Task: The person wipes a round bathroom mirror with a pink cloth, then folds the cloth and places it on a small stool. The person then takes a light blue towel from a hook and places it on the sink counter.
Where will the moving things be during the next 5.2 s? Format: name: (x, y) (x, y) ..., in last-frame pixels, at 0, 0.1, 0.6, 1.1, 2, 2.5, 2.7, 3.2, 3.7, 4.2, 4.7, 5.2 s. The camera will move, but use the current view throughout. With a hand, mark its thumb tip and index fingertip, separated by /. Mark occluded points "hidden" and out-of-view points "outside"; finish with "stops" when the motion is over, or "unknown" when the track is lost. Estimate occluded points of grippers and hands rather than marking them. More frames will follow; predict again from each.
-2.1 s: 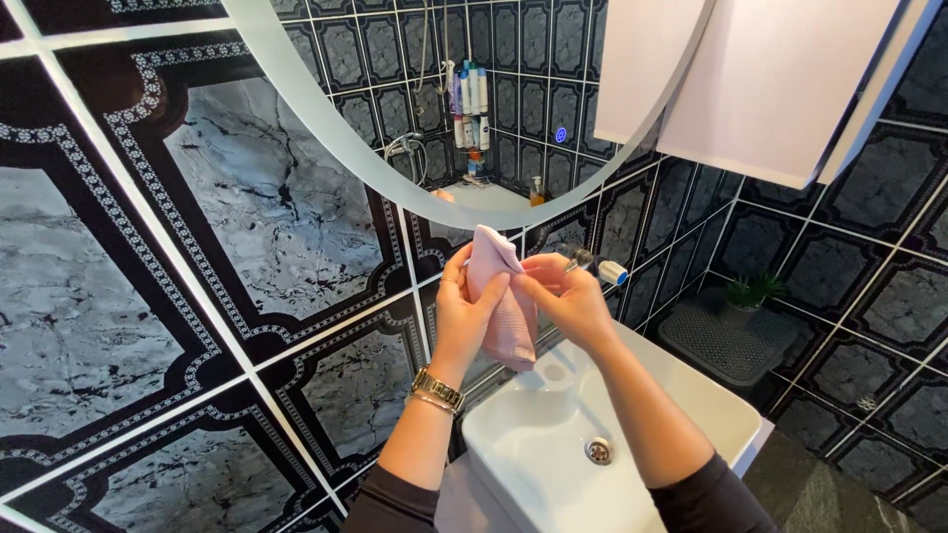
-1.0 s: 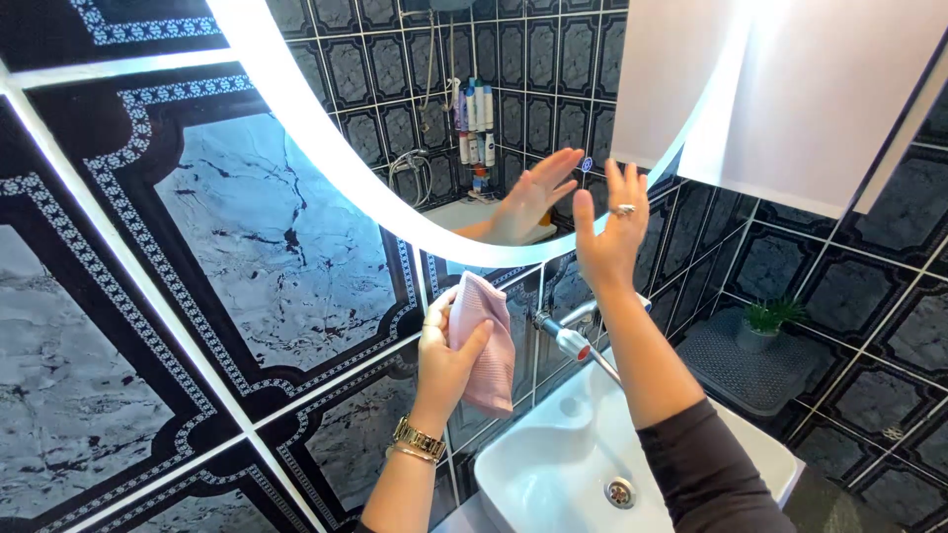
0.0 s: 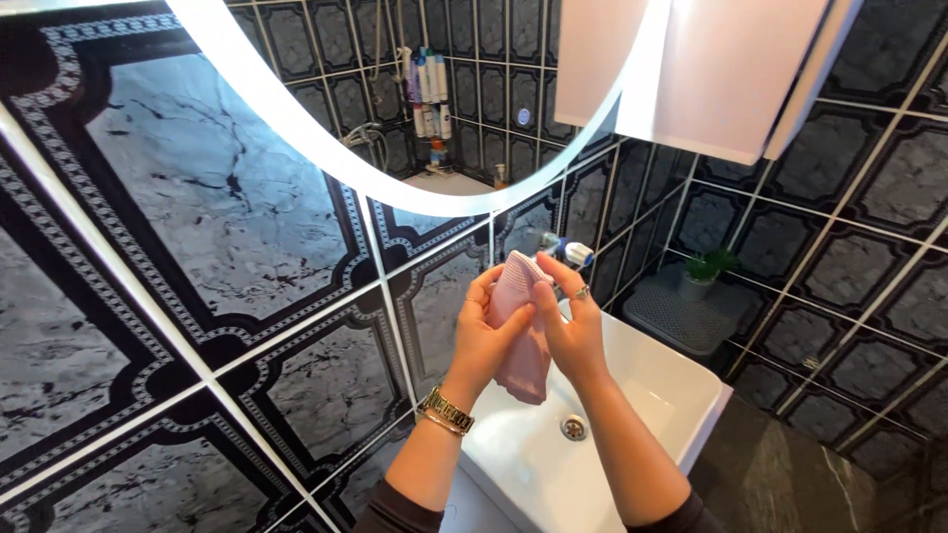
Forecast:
pink ribbed cloth: (521, 327) (537, 333) (620, 380) (668, 413) (842, 419) (911, 430) (924, 421) (920, 341) (878, 264) (811, 242) (728, 252) (682, 268)
left hand: (534, 309)/(504, 267) (554, 317)/(525, 274) (636, 369)/(600, 311) (666, 372)/(660, 371) (823, 360)/(801, 354) (832, 379)/(832, 373) (819, 366)/(820, 362) (813, 296)/(813, 293) (794, 237)/(792, 235) (740, 237)/(734, 237) (709, 239)/(704, 240) (690, 229)/(685, 232)
right hand: (538, 286)/(540, 259) (545, 300)/(549, 272) (647, 330)/(643, 318) (699, 359)/(702, 347) (846, 418)/(855, 383) (933, 428)/(927, 407) outside/(938, 397) (947, 336)/(942, 326) (896, 254)/(887, 253) (822, 230)/(813, 230) (735, 240)/(728, 241) (688, 256)/(680, 258)

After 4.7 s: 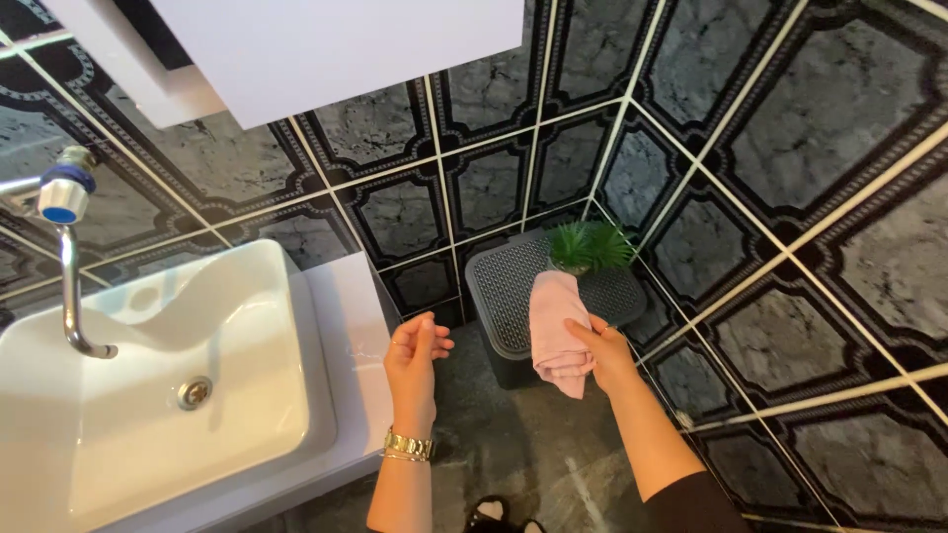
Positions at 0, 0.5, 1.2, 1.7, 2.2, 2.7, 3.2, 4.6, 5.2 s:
pink ribbed cloth: (558, 330) (537, 303) (519, 290) (504, 326) (504, 326) (504, 326) hidden hidden hidden
left hand: (426, 322)/(431, 317) (447, 282)/(453, 278) (430, 276)/(437, 273) (375, 282)/(383, 275) (149, 436)/(164, 416) outside outside unknown
right hand: (562, 322)/(574, 312) (542, 293)/(545, 288) (543, 276)/(542, 270) (527, 261)/(521, 255) (403, 319)/(394, 313) (148, 486)/(140, 483) outside unknown

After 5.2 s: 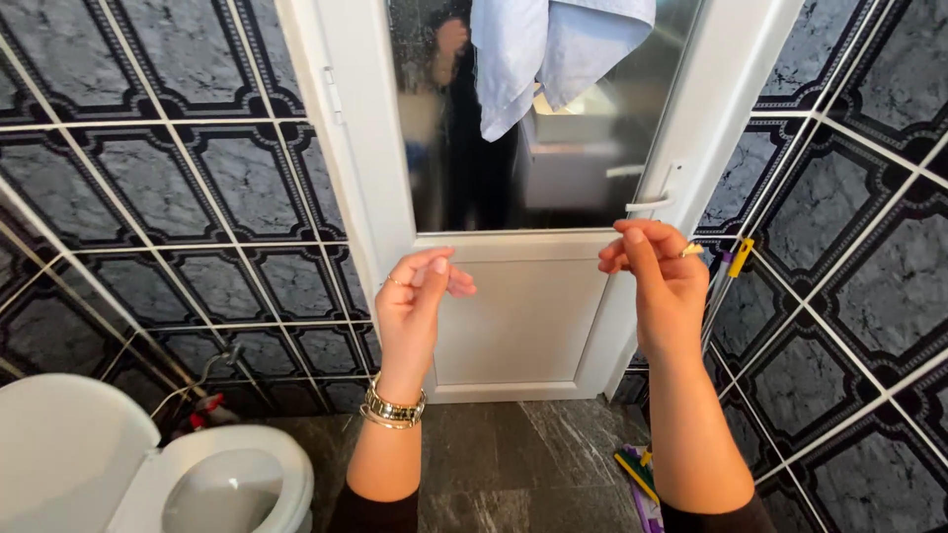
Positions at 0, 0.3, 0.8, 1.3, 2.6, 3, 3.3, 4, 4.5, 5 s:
light blue towel: (551, 44) (551, 44) (551, 44) (551, 44) outside outside outside outside (731, 177) (757, 338)
left hand: (441, 263)/(450, 250) (420, 132)/(431, 125) outside outside outside outside outside outside (600, 199)/(627, 159) (578, 359)/(631, 266)
right hand: (631, 231)/(620, 225) (586, 105)/(577, 100) outside outside outside outside outside outside (661, 139)/(717, 128) (727, 294)/(778, 300)

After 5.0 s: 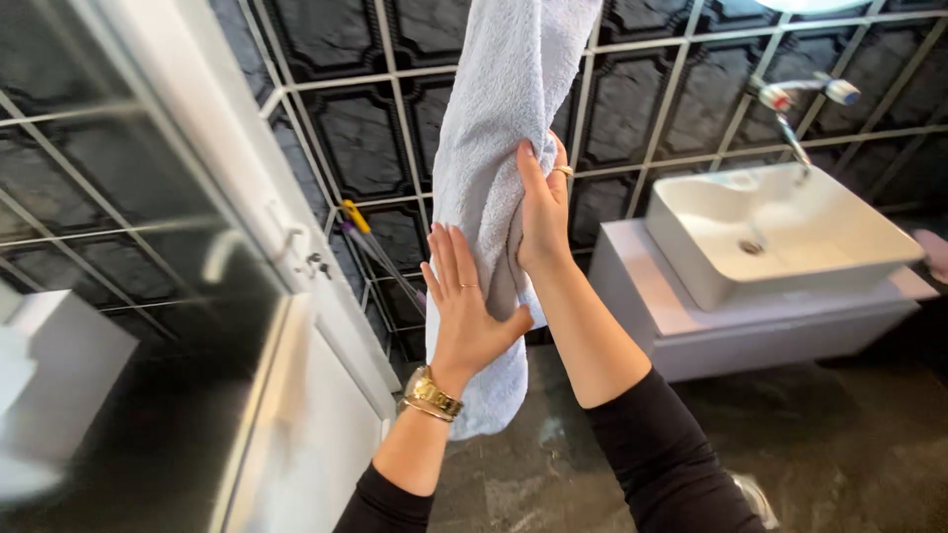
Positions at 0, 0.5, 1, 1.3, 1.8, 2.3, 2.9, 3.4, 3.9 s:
light blue towel: (495, 192) (609, 184) (620, 206) (632, 183) (624, 183) (628, 165) (642, 191) stops
left hand: (526, 313)/(453, 228) (583, 281)/(526, 221) (597, 230)/(597, 168) (607, 207)/(606, 146) (626, 178)/(610, 127) (667, 151)/(654, 127) (653, 198)/(659, 168) (650, 218)/(660, 185) (650, 224)/(666, 183)
right hand: (531, 154)/(539, 130) (647, 179)/(657, 163) (736, 191)/(749, 189) (686, 173)/(694, 132) (614, 242)/(636, 183) (643, 179)/(647, 180) (649, 212)/(654, 211) (655, 227)/(672, 236) (657, 198)/(678, 182)

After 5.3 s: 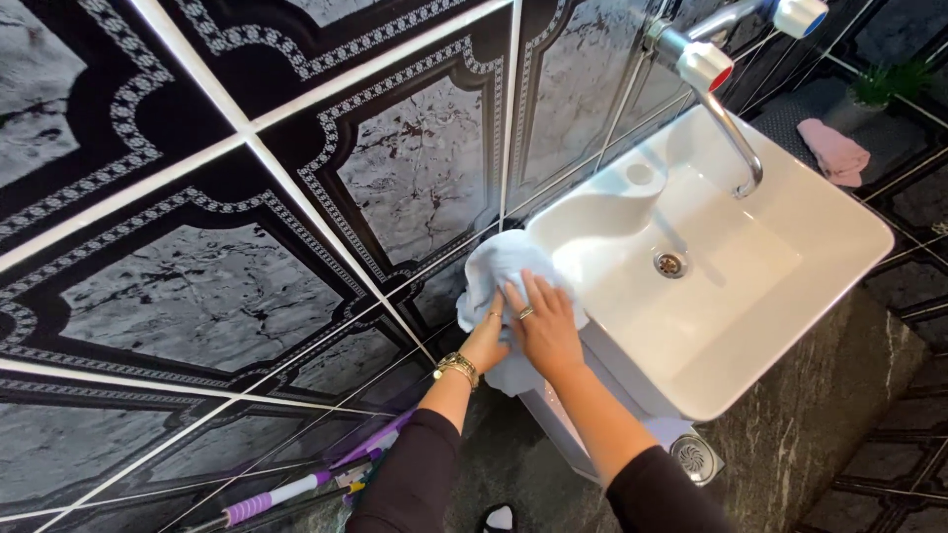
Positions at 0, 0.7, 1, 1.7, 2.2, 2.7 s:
light blue towel: (511, 299) (514, 309) (515, 332) stops
left hand: (509, 344)/(501, 288) (499, 323)/(485, 288) (518, 327)/(506, 286) (636, 408)/(653, 386) outside outside
right hand: (516, 322)/(507, 285) (529, 330)/(533, 292) (572, 331)/(582, 298) (782, 476)/(835, 458) outside outside

